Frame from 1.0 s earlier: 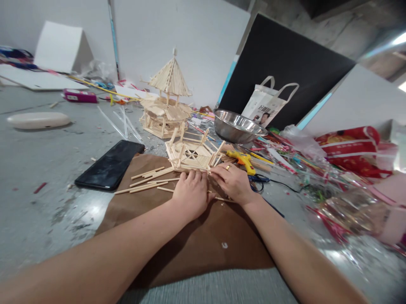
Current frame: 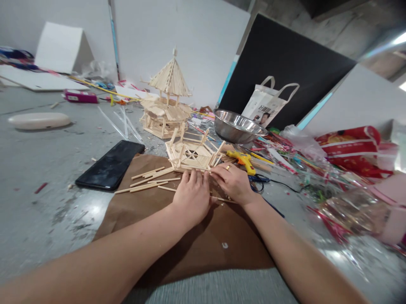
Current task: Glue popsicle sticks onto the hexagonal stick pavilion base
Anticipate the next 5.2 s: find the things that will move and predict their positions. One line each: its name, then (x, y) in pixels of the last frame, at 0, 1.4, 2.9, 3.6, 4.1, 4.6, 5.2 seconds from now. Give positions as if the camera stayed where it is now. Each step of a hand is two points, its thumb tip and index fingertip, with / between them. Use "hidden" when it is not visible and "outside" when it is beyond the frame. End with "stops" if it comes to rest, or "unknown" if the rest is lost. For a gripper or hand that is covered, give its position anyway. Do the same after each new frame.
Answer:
left hand: (216, 197)/(208, 171) (204, 190)/(204, 192) (207, 194)/(205, 193) (218, 200)/(217, 199) (206, 184)/(196, 191) (162, 130)/(166, 140) (160, 125)/(170, 139)
right hand: (213, 175)/(210, 172) (215, 176)/(215, 167) (212, 176)/(211, 170) (229, 171)/(227, 174) (226, 183)/(222, 184) (214, 190)/(212, 178) (208, 196)/(202, 178)

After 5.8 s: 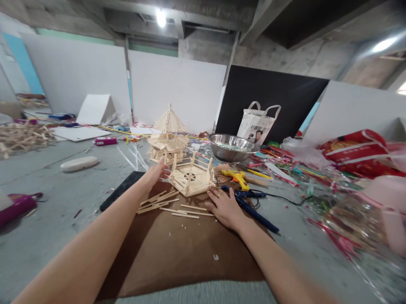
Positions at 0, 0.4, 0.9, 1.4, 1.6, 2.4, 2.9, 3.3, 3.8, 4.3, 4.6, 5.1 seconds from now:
hexagonal stick pavilion base: (191, 177) (192, 177) (192, 179) (195, 181) stops
left hand: (164, 157)/(170, 169) (165, 159)/(172, 168) (169, 161)/(175, 170) (174, 163)/(179, 166) (177, 164)/(181, 168) (169, 202)/(171, 201) (170, 185)/(174, 183) (174, 187)/(179, 185) (173, 185)/(178, 182) (170, 183)/(175, 187) (166, 180)/(170, 179) (170, 187)/(175, 181)
right hand: (206, 203)/(206, 193) (205, 205)/(204, 195) (215, 201)/(212, 198) (243, 203)/(245, 202) (247, 201)/(249, 199) (216, 216)/(214, 216) (210, 215)/(206, 206) (203, 216)/(201, 200) (202, 215)/(201, 199) (211, 206)/(214, 195) (208, 207)/(209, 196) (210, 204)/(212, 192)

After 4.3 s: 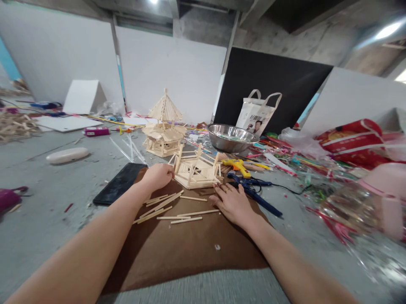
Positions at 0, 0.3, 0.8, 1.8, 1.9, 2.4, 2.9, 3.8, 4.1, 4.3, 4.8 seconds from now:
left hand: (168, 174)/(174, 178) (163, 171)/(168, 170) (169, 178)/(173, 173) (170, 190)/(175, 190) (169, 189)/(171, 189) (171, 188)/(172, 185) (174, 190)/(177, 190) (176, 187)/(174, 187) stops
right hand: (212, 196)/(214, 185) (208, 198)/(208, 186) (210, 194)/(212, 183) (212, 195)/(215, 182) (215, 196)/(217, 183) (211, 200)/(209, 193) (209, 197)/(211, 184) (225, 170)/(221, 168) (207, 152)/(203, 151) (203, 154)/(198, 155) (200, 156)/(200, 159)

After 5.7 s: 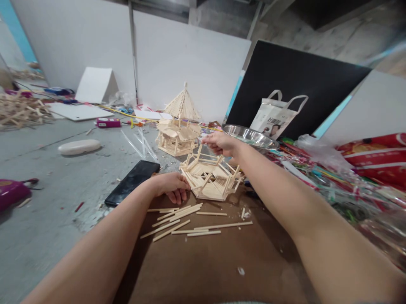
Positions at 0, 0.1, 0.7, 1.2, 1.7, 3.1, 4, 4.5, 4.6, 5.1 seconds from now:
left hand: (193, 190)/(190, 192) (194, 190)/(190, 192) (193, 190)/(190, 192) (192, 190)/(189, 191) (189, 170)/(178, 178) (207, 179)/(204, 180) (206, 178)/(202, 182) (209, 181)/(207, 173) (208, 179)/(208, 175) (207, 178)/(205, 175)
right hand: (203, 139)/(203, 144) (211, 125)/(210, 132) (194, 164)/(191, 163) (212, 149)/(216, 152) (233, 208)/(231, 210) (229, 182)/(224, 178) stops

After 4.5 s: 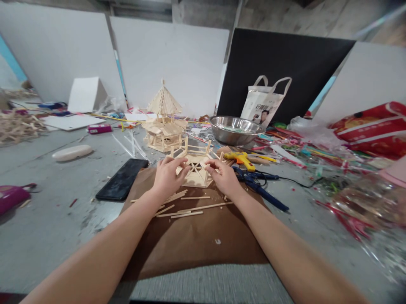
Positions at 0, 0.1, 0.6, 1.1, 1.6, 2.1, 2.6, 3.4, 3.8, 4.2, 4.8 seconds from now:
wooden popsicle stick: (195, 198) (195, 198) (195, 198) (195, 198) (194, 195) (195, 172) stops
left hand: (188, 167)/(188, 161) (187, 166)/(189, 163) (187, 165)/(187, 163) (180, 164)/(180, 166) (180, 170)/(182, 166) (178, 174)/(184, 161) (186, 172)/(186, 170) (184, 173)/(183, 172) (186, 173)/(183, 170) stops
right hand: (206, 167)/(204, 164) (207, 167)/(204, 164) (208, 168)/(205, 165) (210, 168)/(207, 165) (205, 197)/(203, 195) (209, 176)/(205, 172) stops

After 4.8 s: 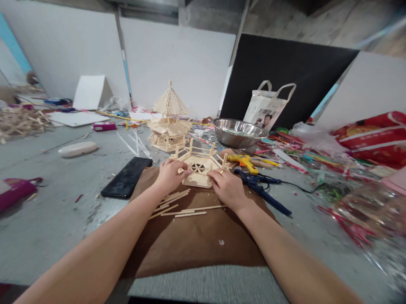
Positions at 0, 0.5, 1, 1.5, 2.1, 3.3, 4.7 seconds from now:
left hand: (191, 171)/(187, 172) (191, 171)/(187, 169) (202, 181)/(207, 174) (200, 181)/(203, 179) (200, 184)/(202, 182) (198, 178)/(201, 176) (198, 178)/(200, 177)
right hand: (212, 178)/(207, 174) (211, 177)/(208, 175) (212, 178)/(211, 178) (210, 177)/(210, 179) (214, 172)/(212, 169) (210, 169)/(207, 167) (208, 172)/(207, 167)

